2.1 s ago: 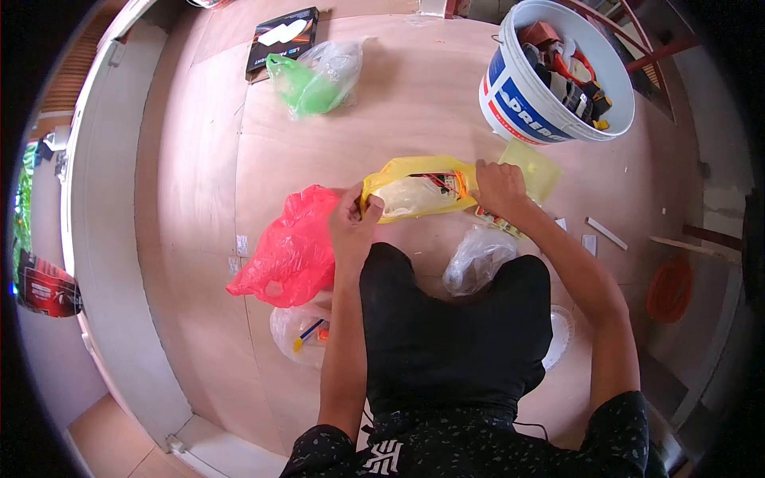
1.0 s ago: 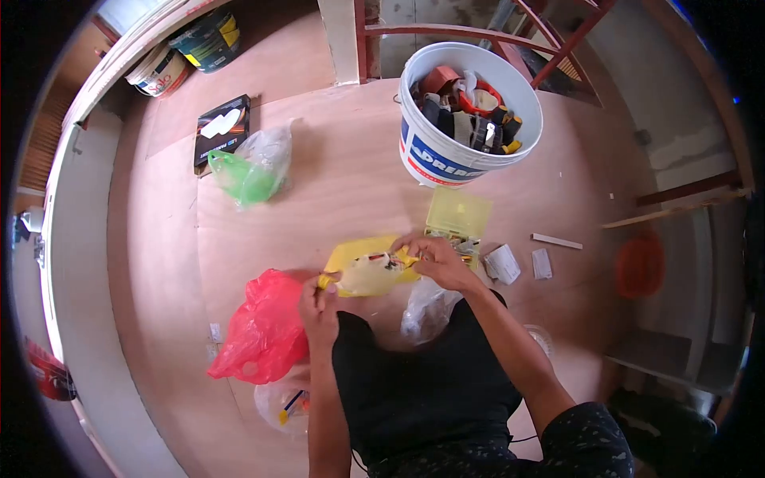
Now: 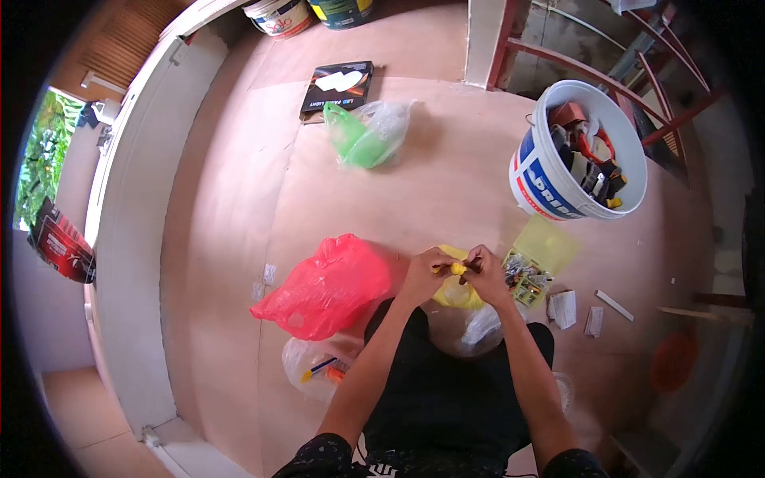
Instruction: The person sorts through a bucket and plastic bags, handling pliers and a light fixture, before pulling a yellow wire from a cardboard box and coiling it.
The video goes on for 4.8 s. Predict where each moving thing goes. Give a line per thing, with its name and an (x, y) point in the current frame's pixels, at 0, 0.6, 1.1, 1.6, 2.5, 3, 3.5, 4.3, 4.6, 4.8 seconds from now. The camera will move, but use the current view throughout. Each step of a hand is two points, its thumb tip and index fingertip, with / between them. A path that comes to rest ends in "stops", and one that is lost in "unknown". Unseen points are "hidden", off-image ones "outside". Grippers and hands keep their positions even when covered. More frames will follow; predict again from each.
yellow plastic bag: (458, 280) (454, 281) (452, 275) (452, 270) (579, 232) (677, 202) (585, 134) (597, 142) stops
clear bag with green bag inside: (367, 133) (367, 133) (367, 133) (367, 133) (367, 133) (367, 133) (367, 133) (376, 129) (406, 186) (428, 258)
left hand: (452, 269)/(457, 261) (455, 282)/(455, 275) (428, 268)/(428, 261) (441, 279)/(446, 246) (588, 204)/(595, 190) (588, 171)/(578, 155) (605, 197)/(593, 169) (381, 158)/(376, 148) (400, 220)/(403, 219) (407, 282)/(419, 274)
right hand: (461, 270)/(471, 262) (468, 283)/(463, 269) (478, 283)/(482, 279) (452, 291)/(466, 259) (599, 244)/(603, 218) (713, 197)/(716, 191) (618, 141)/(608, 105) (529, 192)/(528, 168) (430, 177)/(442, 153) (448, 241)/(453, 224)

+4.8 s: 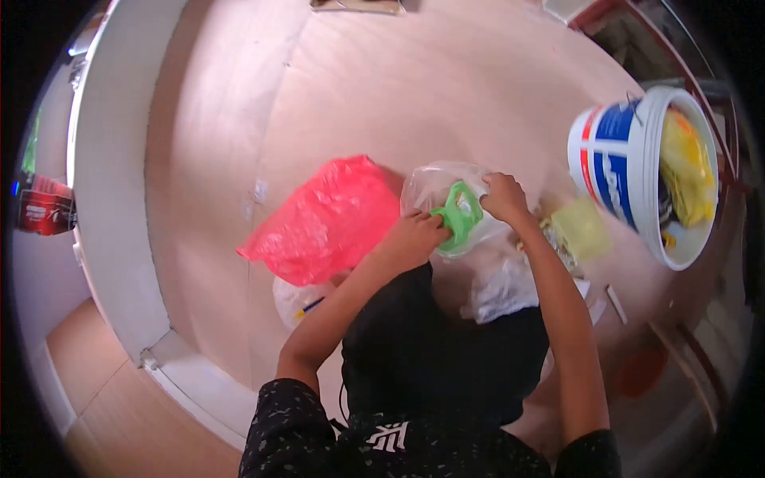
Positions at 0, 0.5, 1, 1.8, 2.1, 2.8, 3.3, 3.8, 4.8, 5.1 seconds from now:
clear bag with green bag inside: (454, 210) (462, 251) (460, 251) (469, 254) stops
yellow-green plastic parts box: (570, 237) (570, 237) (570, 237) (570, 237) (570, 237) (551, 256) (544, 252) (599, 303) (657, 228) (673, 200)
empty crumpled clear plastic bag: (502, 288) (502, 288) (502, 288) (515, 299) (519, 284) (501, 296) (501, 296) (501, 296) (501, 296) (495, 295)
left hand: (426, 244)/(442, 236) (466, 273)/(459, 264) (449, 235)/(443, 222) (497, 301)/(497, 297) (539, 320)/(539, 306) (545, 233)/(537, 218) (526, 256)/(521, 236) (576, 331)/(579, 293) (442, 356)/(441, 334) (440, 351)/(440, 330)
right hand: (483, 195)/(494, 174) (476, 288)/(486, 237) (461, 286)/(479, 252) (505, 327)/(517, 316) (542, 314)/(546, 304) (585, 272)/(591, 263) (548, 277)/(556, 273) (610, 330)/(616, 318) (613, 256)/(644, 239) (510, 310)/(527, 275)

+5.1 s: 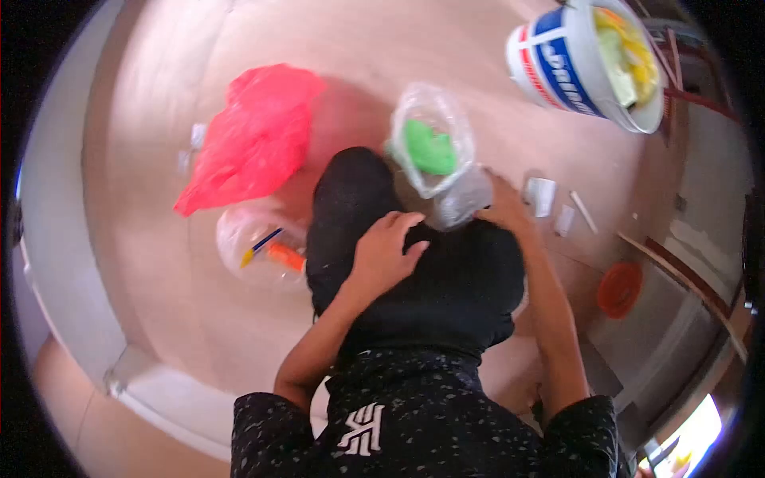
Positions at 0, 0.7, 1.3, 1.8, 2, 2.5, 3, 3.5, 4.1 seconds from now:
yellow plastic bag: (631, 50) (631, 50) (631, 50) (631, 50) (631, 50) (631, 50) (642, 62) (636, 42) (636, 42)
clear bag with green bag inside: (430, 141) (430, 141) (431, 138) (435, 141) (478, 140) (672, 145) hidden (700, 141) (693, 133)
yellow-green plastic parts box: (616, 66) (616, 66) (616, 66) (616, 66) (616, 66) (616, 66) (616, 66) (616, 66) (593, 48)
empty crumpled clear plastic bag: (463, 197) (491, 178) (536, 180) stops
left hand: (427, 245)/(422, 219) (481, 171)/(475, 159) (422, 180)/(404, 114) (428, 145)/(431, 107) (487, 140)/(471, 90) (679, 104)/(671, 70) (634, 64)/(639, 50) (647, 84)/(655, 81) (625, 91)/(634, 75)
right hand: (484, 208)/(493, 168) (534, 187)/(547, 158) (441, 179)/(466, 129) (454, 179)/(464, 126) (473, 184)/(500, 122) (659, 160)/(671, 137) unknown

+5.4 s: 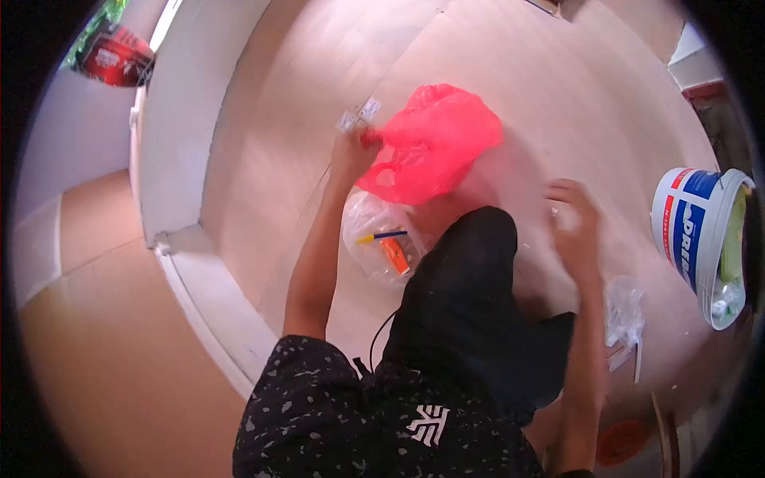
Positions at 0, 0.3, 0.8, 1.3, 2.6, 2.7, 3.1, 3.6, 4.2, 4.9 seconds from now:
red plastic bag: (430, 143) (420, 141) (416, 142) (416, 142) (416, 142) (416, 142) (416, 142) (438, 110) (511, 102) (576, 145)
translucent bag with orange and blue items: (381, 237) (381, 237) (381, 238) (379, 239) (363, 252) (365, 242) (444, 271) (420, 158) (531, 131) (564, 145)
black LED panel light box: (544, 6) (544, 6) (544, 6) (544, 6) (544, 6) (544, 6) (544, 6) (544, 6) (544, 6) outside
left hand: (383, 144)/(375, 131) (362, 125)/(349, 109) (371, 261)/(341, 249) (374, 267)/(380, 260) (351, 256)/(361, 246) (357, 256)/(369, 242) (363, 247)/(379, 233) (386, 130)/(384, 98) (422, 71)/(419, 59) (538, 6)/(540, 2)
right hand: (554, 216)/(555, 202) (407, 244)/(408, 233) (422, 234)/(419, 224) (365, 277)/(381, 227) (360, 278)/(384, 223) (364, 286)/(373, 226) (443, 273)/(453, 245) (447, 172)/(458, 162) (556, 124)/(558, 114) (600, 187)/(614, 160)

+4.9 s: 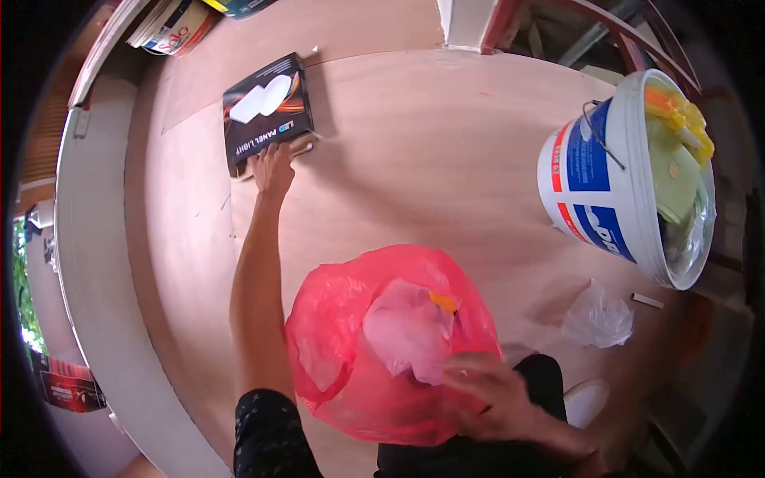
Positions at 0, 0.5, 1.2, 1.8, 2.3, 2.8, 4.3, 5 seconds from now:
black LED panel light box: (268, 115) hidden outside outside outside outside outside outside
right hand: (454, 397)/(450, 363) (480, 373)/(729, 213) outside outside outside outside outside outside

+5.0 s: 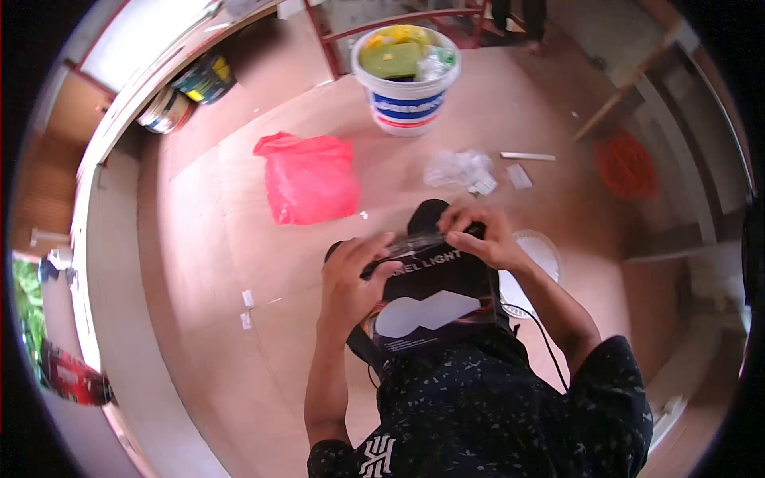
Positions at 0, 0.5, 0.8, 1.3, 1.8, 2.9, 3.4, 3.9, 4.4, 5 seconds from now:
empty crumpled clear plastic bag: (458, 168) (458, 168) (458, 168) (458, 168) (458, 168) (458, 168) (454, 168) (397, 130) (310, 129) (298, 88)
red plastic bag: (308, 178) (308, 178) (308, 178) (309, 194) (305, 173) (336, 179) (323, 146) (298, 159) (262, 138) (251, 109)
black LED panel light box: (430, 293) (416, 276) (375, 122) (297, 133) (331, 191) (336, 182) (336, 182) (318, 173) (279, 153) (283, 117)
white plastic strip: (528, 155) (528, 155) (528, 155) (528, 155) (528, 155) (526, 157) (468, 147) (416, 126) (292, 143) (310, 79)
left hand: (396, 265)/(390, 249) (414, 264)/(411, 242) (286, 152)/(281, 141) (272, 170)/(268, 152) (288, 180)/(286, 143) (368, 212)/(343, 233) (306, 179)/(301, 177) (271, 185)/(277, 187) (270, 131)/(273, 131) (253, 91)/(259, 90)
right hand: (452, 238)/(458, 240) (448, 260)/(429, 221) (419, 118)/(419, 92) (324, 126)/(330, 112) (344, 183)/(338, 172) (531, 158)/(526, 151) (470, 158)/(470, 155) (398, 137)/(406, 141) (281, 138)/(280, 137) (296, 82)/(299, 87)

